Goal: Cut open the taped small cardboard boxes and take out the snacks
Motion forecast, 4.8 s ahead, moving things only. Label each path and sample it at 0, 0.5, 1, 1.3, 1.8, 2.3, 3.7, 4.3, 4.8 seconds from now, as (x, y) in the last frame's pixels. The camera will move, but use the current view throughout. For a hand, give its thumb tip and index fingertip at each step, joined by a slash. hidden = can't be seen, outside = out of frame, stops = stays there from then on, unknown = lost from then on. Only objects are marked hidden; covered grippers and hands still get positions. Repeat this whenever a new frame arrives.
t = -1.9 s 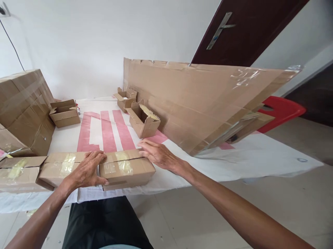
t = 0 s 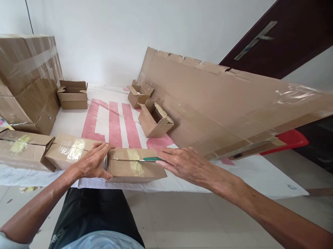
small cardboard box: (136, 166) (136, 165) (137, 165) (134, 166) (134, 166) (140, 168) (131, 158) (131, 158) (135, 157)
green-handled knife: (150, 159) (169, 166) stops
yellow snack box: hidden hidden (139, 162) (139, 162) (135, 164) (141, 164) (103, 115) (91, 112) (87, 105)
left hand: (111, 178)/(116, 152) (119, 170)/(119, 163) (127, 175)/(120, 173) (124, 185)/(125, 148) (121, 182)/(122, 142) (127, 191)/(122, 151) (101, 127)/(97, 126) (92, 122)/(88, 118) unknown
right hand: (160, 158)/(160, 161) (163, 164)/(162, 161) (145, 143)/(144, 145) (137, 148)/(136, 148) (140, 169)/(133, 161) (143, 163)/(137, 155) (110, 108)/(110, 104) (124, 136)/(121, 124) (143, 147)/(139, 134)

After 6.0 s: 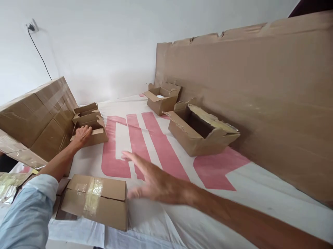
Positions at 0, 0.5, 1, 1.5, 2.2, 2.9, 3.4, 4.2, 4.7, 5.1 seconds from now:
small cardboard box: (91, 131) (89, 124) (86, 126) stops
small cardboard box: (96, 199) (94, 197) (131, 205) (132, 211) (132, 212) (131, 210) (138, 213) (159, 217) (155, 211) (154, 212)
green-handled knife: (261, 228) (261, 228) (229, 212) (184, 213) (127, 216) (173, 218) (200, 219) (246, 247) stops
left hand: (89, 131)/(91, 133) (90, 134)/(84, 124) (111, 238)/(107, 193) (107, 232)/(105, 202) (109, 232)/(107, 203) (107, 230)/(107, 204) (121, 247)/(122, 225) (140, 224)/(132, 207) (131, 201)/(130, 195) (129, 197)/(131, 190)
right hand: (125, 195)/(119, 152) (126, 232)/(126, 178) (216, 210)/(214, 200) (189, 212)/(175, 200) (135, 210)/(141, 211) unknown

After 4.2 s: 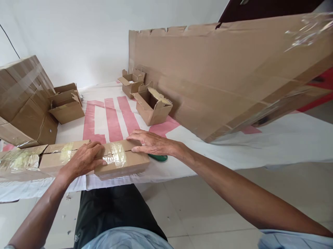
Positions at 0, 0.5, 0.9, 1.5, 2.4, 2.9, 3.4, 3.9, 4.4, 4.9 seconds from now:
green-handled knife: (158, 157) (158, 157) (158, 157) (158, 157) (158, 157) (158, 157) (144, 155) (127, 153) (115, 154) (156, 152)
left hand: (107, 161)/(103, 155) (103, 153)/(102, 150) (102, 151)/(104, 148) (108, 149)/(108, 147) (109, 152)/(106, 148) (116, 154)/(113, 144) (119, 153)/(117, 148) (102, 175)/(100, 152) (103, 174)/(100, 153) (101, 156)/(99, 154)
right hand: (131, 149)/(126, 144) (129, 149)/(125, 144) (126, 150)/(126, 146) (124, 147)/(124, 145) stops

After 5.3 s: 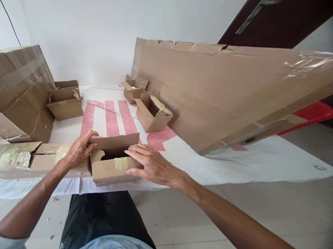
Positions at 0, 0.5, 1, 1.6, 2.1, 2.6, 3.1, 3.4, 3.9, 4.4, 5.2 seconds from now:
small cardboard box: (117, 161) (119, 170) (122, 170) (119, 167) (117, 166) stops
green and white carton: hidden (118, 168) (118, 168) (113, 170) (116, 150) (101, 129) (96, 120) (96, 119) (95, 118) (96, 116) (93, 114)
left hand: (95, 144)/(98, 138) (107, 161)/(102, 136) (93, 162)/(102, 137) (95, 181)/(98, 139) (96, 165)/(91, 137) (111, 149)/(110, 131) (103, 136)/(104, 123) (102, 135)/(103, 122) (100, 134)/(101, 123) (102, 133)/(103, 118) (97, 126)/(96, 119)
right hand: (129, 165)/(128, 156) (128, 185)/(128, 188) (138, 166)/(141, 162) (125, 172)/(121, 168) (120, 161)/(118, 152) (103, 140)/(96, 134) (100, 134)/(96, 130) (99, 133)/(95, 129) (98, 132)/(92, 125) (100, 132)/(93, 124) (93, 126)/(89, 122)

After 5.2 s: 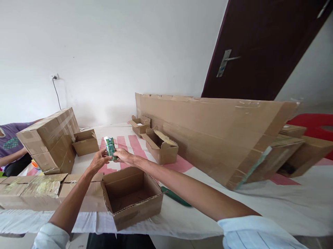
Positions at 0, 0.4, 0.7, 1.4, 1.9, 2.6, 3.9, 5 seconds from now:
small cardboard box: (132, 198) (132, 198) (132, 198) (131, 161) (94, 154) (90, 139) (86, 142) (86, 142)
small cardboard box: (79, 192) (79, 192) (79, 192) (79, 192) (79, 192) (79, 192) (118, 196) (119, 197)
green-handled knife: (175, 196) (175, 196) (175, 196) (175, 196) (175, 196) (175, 196) (140, 179) hidden
green and white carton: (110, 148) (108, 148) (104, 150) (95, 153) hidden hidden hidden hidden
right hand: (110, 157)/(107, 154) (112, 160)/(110, 156) (130, 163)/(125, 156) (143, 146)/(144, 150) (106, 143)/(105, 143) (174, 186)/(174, 182) (142, 178)/(143, 184) unknown

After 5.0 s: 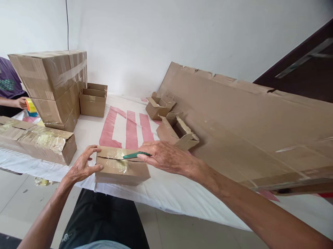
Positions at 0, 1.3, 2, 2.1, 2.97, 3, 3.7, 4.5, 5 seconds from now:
small cardboard box: (122, 166) (124, 167) (122, 168) (123, 168) (124, 170) (124, 170) (128, 173) (127, 167) (127, 167)
red and clear rice cracker bag: hidden (122, 163) (122, 163) (122, 163) (120, 165) (120, 164) (138, 143) (134, 105) (125, 111)
left hand: (101, 165)/(102, 151) (107, 177)/(106, 180) (111, 179)/(111, 143) (112, 180)/(112, 144) (115, 184)/(109, 146) (114, 184)/(108, 145) (109, 165)/(106, 142) (123, 122)/(119, 114) (117, 126)/(113, 116)

